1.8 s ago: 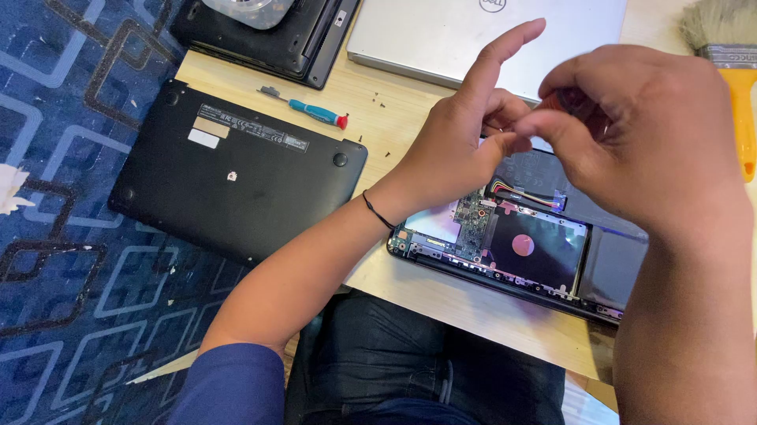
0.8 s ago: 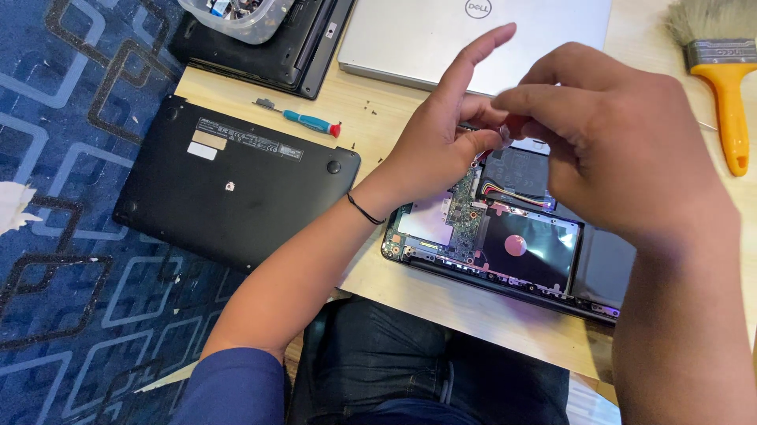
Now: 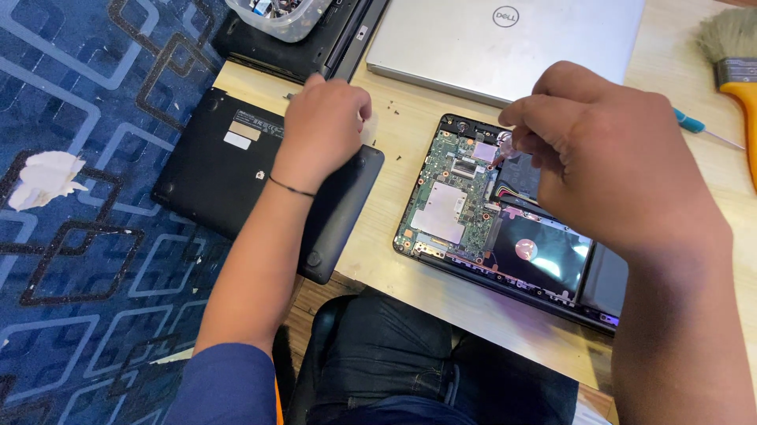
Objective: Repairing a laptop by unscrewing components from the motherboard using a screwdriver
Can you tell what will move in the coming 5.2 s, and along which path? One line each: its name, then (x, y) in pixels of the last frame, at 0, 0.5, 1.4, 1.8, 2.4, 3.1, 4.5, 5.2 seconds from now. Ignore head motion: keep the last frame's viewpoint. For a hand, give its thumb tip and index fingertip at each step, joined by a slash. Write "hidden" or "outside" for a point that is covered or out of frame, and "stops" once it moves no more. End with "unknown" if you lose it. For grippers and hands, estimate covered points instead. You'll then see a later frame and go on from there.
red-handled screwdriver: (506, 145) (517, 140) (511, 141) (521, 129) (516, 129) (519, 125) (553, 148) (533, 159)
left hand: (350, 121)/(362, 122) (333, 122)/(339, 127) (389, 111)/(393, 118) (392, 110)/(389, 113) (394, 110)/(392, 110) (389, 125)/(397, 131) (415, 147)/(413, 142) (430, 160)/(421, 146)
right hand: (559, 152)/(513, 137) (569, 133)/(524, 112) (527, 136)/(517, 109) (528, 136)/(518, 92) (525, 136)/(513, 92) (525, 134)/(515, 84) (547, 132)/(644, 105) (521, 152)/(610, 120)

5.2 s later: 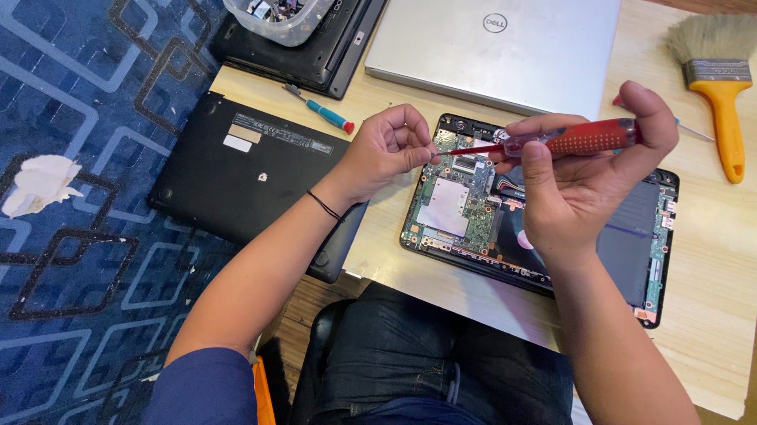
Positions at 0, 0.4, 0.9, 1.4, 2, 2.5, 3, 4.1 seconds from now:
red-handled screwdriver: (544, 143) (539, 146) (533, 148) (532, 147) (522, 153) (473, 189) (456, 201) (414, 217)
tiny screw: (436, 153) (436, 159) (439, 163) (444, 166) (431, 191) (415, 231) (406, 235) hidden
left hand: (434, 155)/(424, 142) (436, 160)/(429, 146) (439, 165)/(435, 152) (442, 172)/(441, 156) (435, 157)/(442, 153) (404, 211)/(412, 207) (401, 238)/(400, 232) (432, 236)/(423, 210)
right hand: (531, 137)/(616, 101) (526, 140)/(611, 98) (510, 154)/(581, 113) (508, 150)/(581, 106) (500, 154)/(562, 102) (452, 204)/(481, 138) (443, 214)/(467, 152) (421, 240)/(397, 181)

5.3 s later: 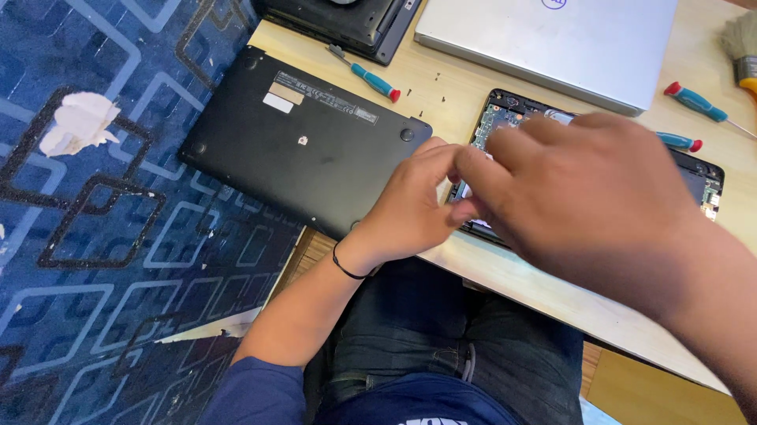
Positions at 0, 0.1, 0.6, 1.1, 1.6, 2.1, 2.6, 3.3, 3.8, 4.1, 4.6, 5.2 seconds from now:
red-handled screwdriver: hidden hidden (489, 193) (479, 201) (471, 207) (477, 204) (483, 200) (643, 171) (635, 155) (609, 165) stops
left hand: (484, 202)/(469, 186) (486, 192)/(487, 151) (489, 198)/(497, 151) (484, 198)/(494, 152) (449, 197)/(510, 111) (472, 205)/(506, 104) (473, 152)/(494, 106) (408, 86)/(408, 93) (463, 108)/(465, 109) (483, 156)/(489, 143) stops
right hand: (491, 179)/(498, 177) (528, 178)/(482, 167) (540, 181)/(505, 175) (503, 189)/(507, 199) (530, 215)/(483, 190) (528, 218)/(488, 201) (509, 210)/(486, 191) (670, 178)/(673, 160) (677, 159)/(676, 150) (644, 162)/(646, 156) (640, 161)/(644, 154) (633, 158)/(642, 150)

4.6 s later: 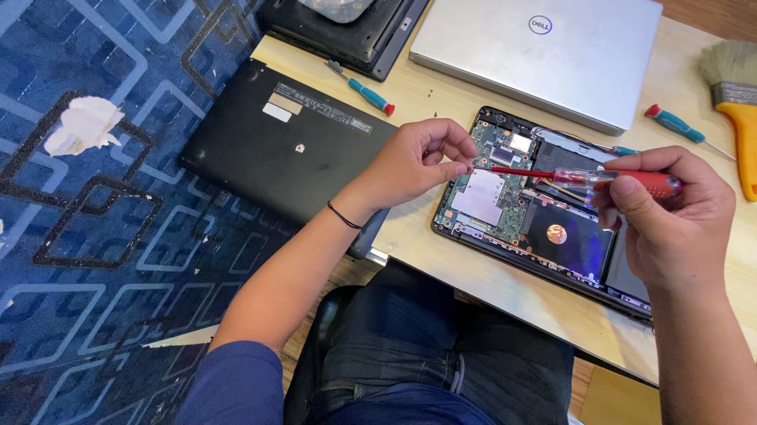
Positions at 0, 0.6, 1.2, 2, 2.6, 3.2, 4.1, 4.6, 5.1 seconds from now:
red-handled screwdriver: (589, 179) (584, 178) (581, 167) (547, 133) (526, 135) (520, 132) (508, 103) (490, 111) (484, 113)
tiny screw: (472, 166) (472, 168) (469, 167) (460, 161) (454, 163) (454, 161) hidden hidden hidden
left hand: (470, 168)/(473, 156) (469, 169)/(472, 157) (466, 169)/(470, 155) (451, 166)/(470, 145) (451, 163)/(465, 153) (453, 160)/(465, 150) (498, 144)/(493, 115) (491, 127)/(505, 104) (484, 124)/(497, 91)
right hand: (615, 176)/(619, 170) (609, 174)/(618, 166) (604, 166)/(623, 145) (552, 127)/(594, 94) (524, 133)/(555, 101) (513, 128)/(543, 100) (487, 113)/(528, 100) (528, 127)/(486, 101) (553, 109)/(491, 83)

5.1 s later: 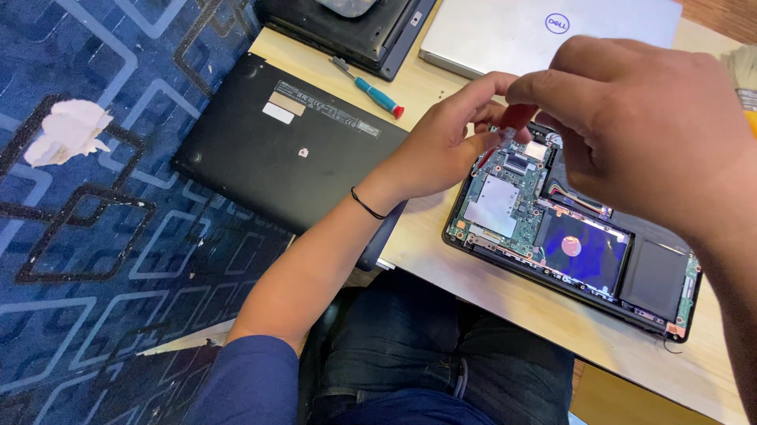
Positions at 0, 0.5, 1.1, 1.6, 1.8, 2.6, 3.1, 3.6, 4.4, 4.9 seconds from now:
red-handled screwdriver: (511, 125) (521, 126) (512, 134) (505, 144) (502, 148) stops
left hand: (509, 136)/(527, 102) (518, 143)/(523, 90) (526, 154)/(536, 84) (526, 159)/(537, 63) (525, 169)/(547, 82) (501, 148)/(520, 68) (493, 151)/(528, 92) (516, 158)/(530, 81) (514, 145)/(520, 73) (515, 160)/(508, 39)
right hand: (588, 124)/(521, 93) (523, 119)/(522, 74) (508, 135)/(548, 113) (504, 153)/(503, 105) (540, 155)/(526, 130) (555, 159)/(512, 117) (546, 161)/(516, 124) (536, 148)/(520, 121) (531, 158)/(504, 136) (525, 155)/(498, 136)

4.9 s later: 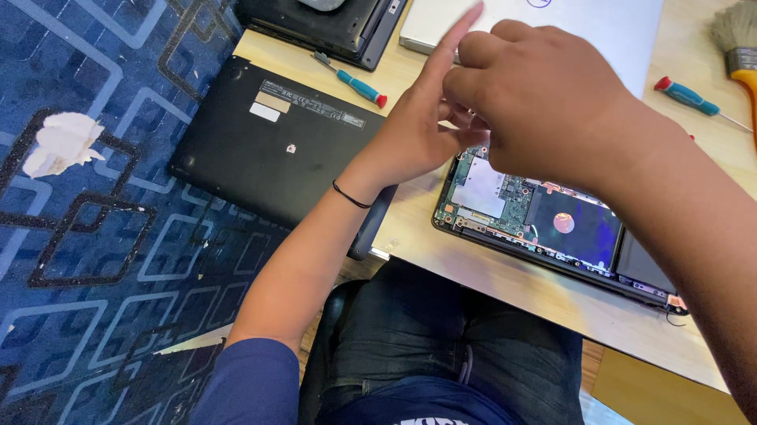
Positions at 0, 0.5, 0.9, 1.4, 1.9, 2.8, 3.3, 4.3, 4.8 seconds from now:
red-handled screwdriver: (473, 120) (471, 131) (471, 130) (470, 139) (471, 130) (553, 136) (651, 81) (616, 84) (619, 66)
left hand: (492, 136)/(473, 12) (498, 128)/(479, 8) (487, 124)/(468, 13) (469, 124)/(493, 20) (487, 121)/(499, 30) (417, 93)/(431, 109) (421, 85)/(429, 98) (451, 49)/(453, 30) (486, 64)/(482, 54)
right hand: (501, 129)/(473, 112) (511, 136)/(471, 133) (497, 124)/(482, 114) (490, 121)/(484, 105) (498, 136)/(464, 122) (563, 135)/(569, 128) (669, 68)/(689, 64) (628, 78)/(636, 66) (644, 58)/(670, 41)

